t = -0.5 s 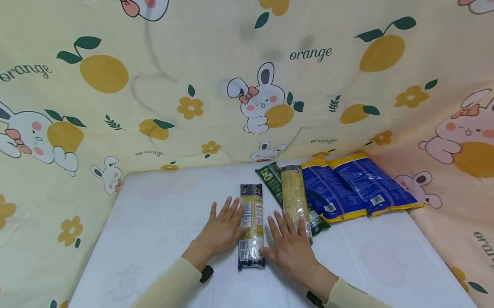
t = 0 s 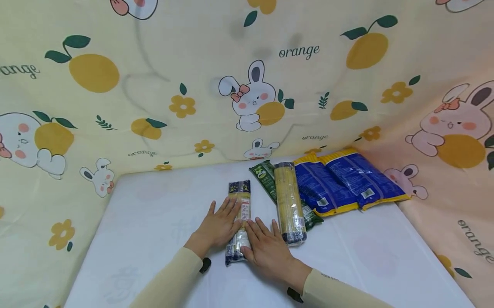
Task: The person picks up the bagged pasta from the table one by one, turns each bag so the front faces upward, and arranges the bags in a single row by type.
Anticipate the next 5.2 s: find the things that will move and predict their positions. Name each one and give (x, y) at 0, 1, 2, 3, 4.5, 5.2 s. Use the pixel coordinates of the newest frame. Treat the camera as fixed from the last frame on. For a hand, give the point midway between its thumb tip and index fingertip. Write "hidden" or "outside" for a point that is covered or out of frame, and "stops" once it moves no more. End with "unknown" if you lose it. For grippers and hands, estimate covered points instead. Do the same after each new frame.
clear spaghetti bag with dark ends: (239, 222) (227, 226) (228, 224) (231, 207) (235, 204) (229, 206)
left hand: (245, 211) (232, 195) (235, 182) (239, 166) (234, 165) (226, 170)
right hand: (249, 235) (240, 242) (247, 250) (247, 241) (256, 229) (242, 236)

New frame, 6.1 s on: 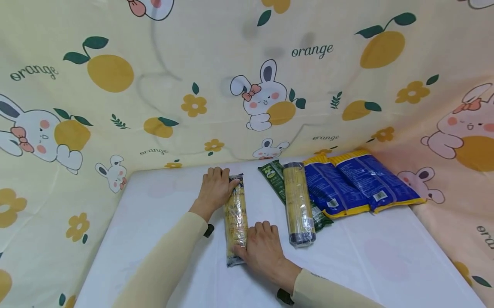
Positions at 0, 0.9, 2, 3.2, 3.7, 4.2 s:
clear spaghetti bag with dark ends: (236, 219) (237, 222) (222, 221) (158, 224) (143, 225) (143, 225)
La Sicilia spaghetti bag with navy label: (298, 204) (297, 203) (294, 205) (274, 215) (274, 215) (268, 222)
left hand: (236, 179) (259, 220) (238, 220) (169, 224) (154, 226) (162, 222)
right hand: (248, 244) (294, 200) (291, 203) (272, 214) (272, 215) (265, 220)

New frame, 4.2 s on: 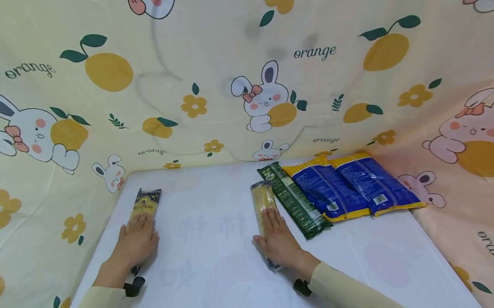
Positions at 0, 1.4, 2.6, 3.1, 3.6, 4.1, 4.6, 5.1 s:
La Sicilia spaghetti bag with navy label: (267, 224) (267, 233) (260, 209) (262, 208) (267, 201) (261, 202) (251, 203) (247, 212)
left hand: (160, 224) (270, 188) (259, 163) (264, 163) (273, 161) (261, 162) (244, 164) (241, 167)
right hand: (265, 222) (283, 252) (279, 233) (277, 233) (278, 227) (275, 230) (270, 227) (264, 237)

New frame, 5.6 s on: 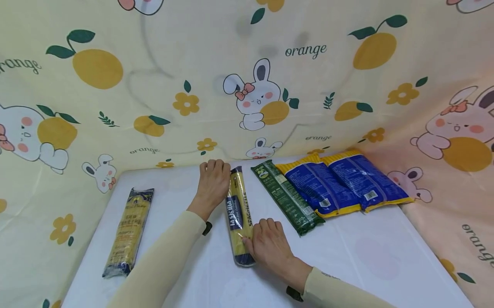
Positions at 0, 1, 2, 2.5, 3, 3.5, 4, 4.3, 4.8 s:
La Sicilia spaghetti bag with navy label: (239, 216) (242, 225) (238, 225) (208, 225) (170, 229) (164, 229) stops
green Olivoila pasta bag: (286, 197) (286, 197) (286, 197) (286, 196) (286, 194) (283, 198) (269, 213) (262, 222) (262, 225)
left hand: (230, 172) (238, 180) (254, 220) (219, 220) (181, 223) (178, 225) (181, 225) (180, 225) (223, 196)
right hand: (257, 237) (261, 237) (287, 205) unknown

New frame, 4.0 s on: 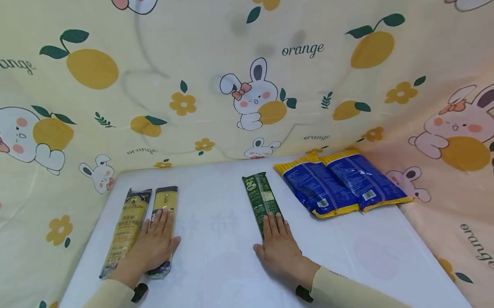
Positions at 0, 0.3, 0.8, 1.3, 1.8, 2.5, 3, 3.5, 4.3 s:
green Olivoila pasta bag: (266, 213) (259, 223) (259, 225) (263, 226) (263, 227) (263, 213) (263, 203) (268, 196) (262, 200)
left hand: (179, 225) (178, 226) (221, 197) (258, 182) (260, 184) (260, 168) (270, 161) (264, 152) (251, 161)
right hand: (265, 230) (258, 242) (273, 244) (285, 254) (284, 254) (283, 245) (280, 237) (282, 227) (277, 222)

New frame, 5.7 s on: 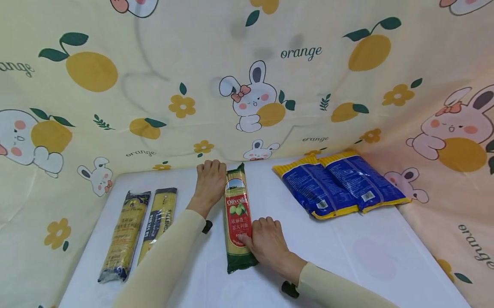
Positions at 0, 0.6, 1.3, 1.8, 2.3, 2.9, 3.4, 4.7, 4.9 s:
green Olivoila pasta bag: (239, 217) (241, 224) (240, 223) (212, 222) (192, 224) stops
blue pasta bag with yellow ends: (316, 187) (316, 187) (313, 186) (312, 187) (313, 188) (304, 193) (271, 211) (268, 217) (267, 218)
left hand: (226, 171) (238, 187) (260, 218) (232, 219) (212, 221) unknown
right hand: (252, 235) (260, 232) (318, 185) (317, 183) (315, 185) (302, 191) (268, 214) unknown

